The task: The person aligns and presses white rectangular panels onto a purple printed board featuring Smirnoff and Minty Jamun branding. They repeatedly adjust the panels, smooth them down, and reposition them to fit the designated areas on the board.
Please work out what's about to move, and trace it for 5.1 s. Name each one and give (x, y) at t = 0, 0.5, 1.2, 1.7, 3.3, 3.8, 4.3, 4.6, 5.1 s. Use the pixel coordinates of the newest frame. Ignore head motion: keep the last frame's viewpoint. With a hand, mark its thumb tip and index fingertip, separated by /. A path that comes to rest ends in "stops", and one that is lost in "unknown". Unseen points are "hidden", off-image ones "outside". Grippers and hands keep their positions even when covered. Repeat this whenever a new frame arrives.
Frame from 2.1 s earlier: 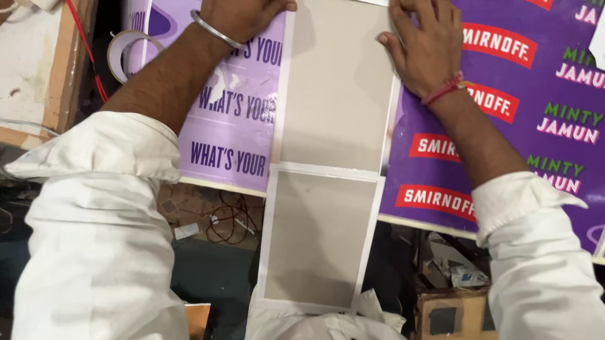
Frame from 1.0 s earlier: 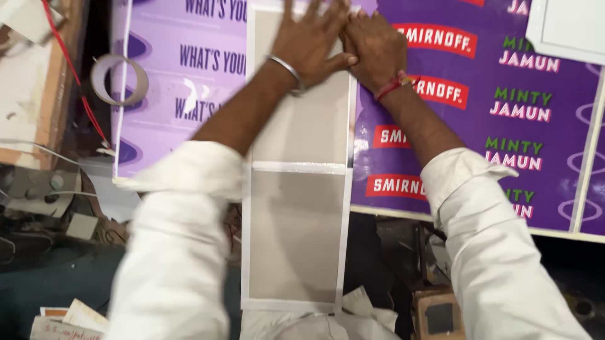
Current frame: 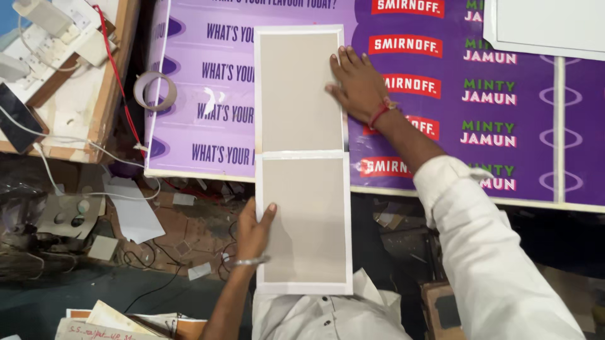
white-bordered grey two-panel board: (302, 155) (302, 155) (303, 149) (325, 140) (357, 79) hidden hidden hidden hidden
left hand: (275, 204)/(274, 200) (273, 204)/(272, 197) (270, 199)/(272, 193) (296, 194)/(303, 182) (333, 244)/(335, 238) (333, 247)/(334, 241) (289, 231)/(331, 218) (253, 224)/(332, 203) (336, 234)/(320, 195)
right hand: (328, 86)/(334, 56) (333, 185)/(342, 136) (345, 213)/(350, 185) (393, 200)/(386, 174) (435, 175)/(452, 156) unknown

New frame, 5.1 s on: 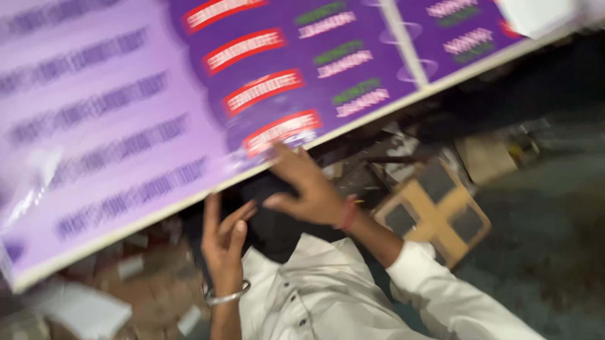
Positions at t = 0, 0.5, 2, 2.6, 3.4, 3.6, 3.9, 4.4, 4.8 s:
left hand: (235, 223)/(212, 191) (274, 195)/(211, 186) (211, 207)/(203, 201) (159, 137)/(155, 141) (164, 138)/(161, 142) stops
right hand: (276, 202)/(265, 157) (268, 202)/(265, 160) (258, 181)/(257, 141) (263, 185)/(257, 153) stops

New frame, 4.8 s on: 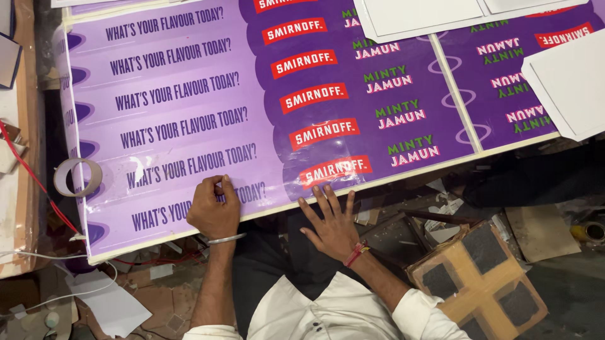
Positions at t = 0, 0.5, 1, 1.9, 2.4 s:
left hand: (224, 176)/(222, 181) (224, 182)/(210, 178) (233, 178)/(212, 171) (239, 168)/(216, 160) (240, 178)/(209, 169)

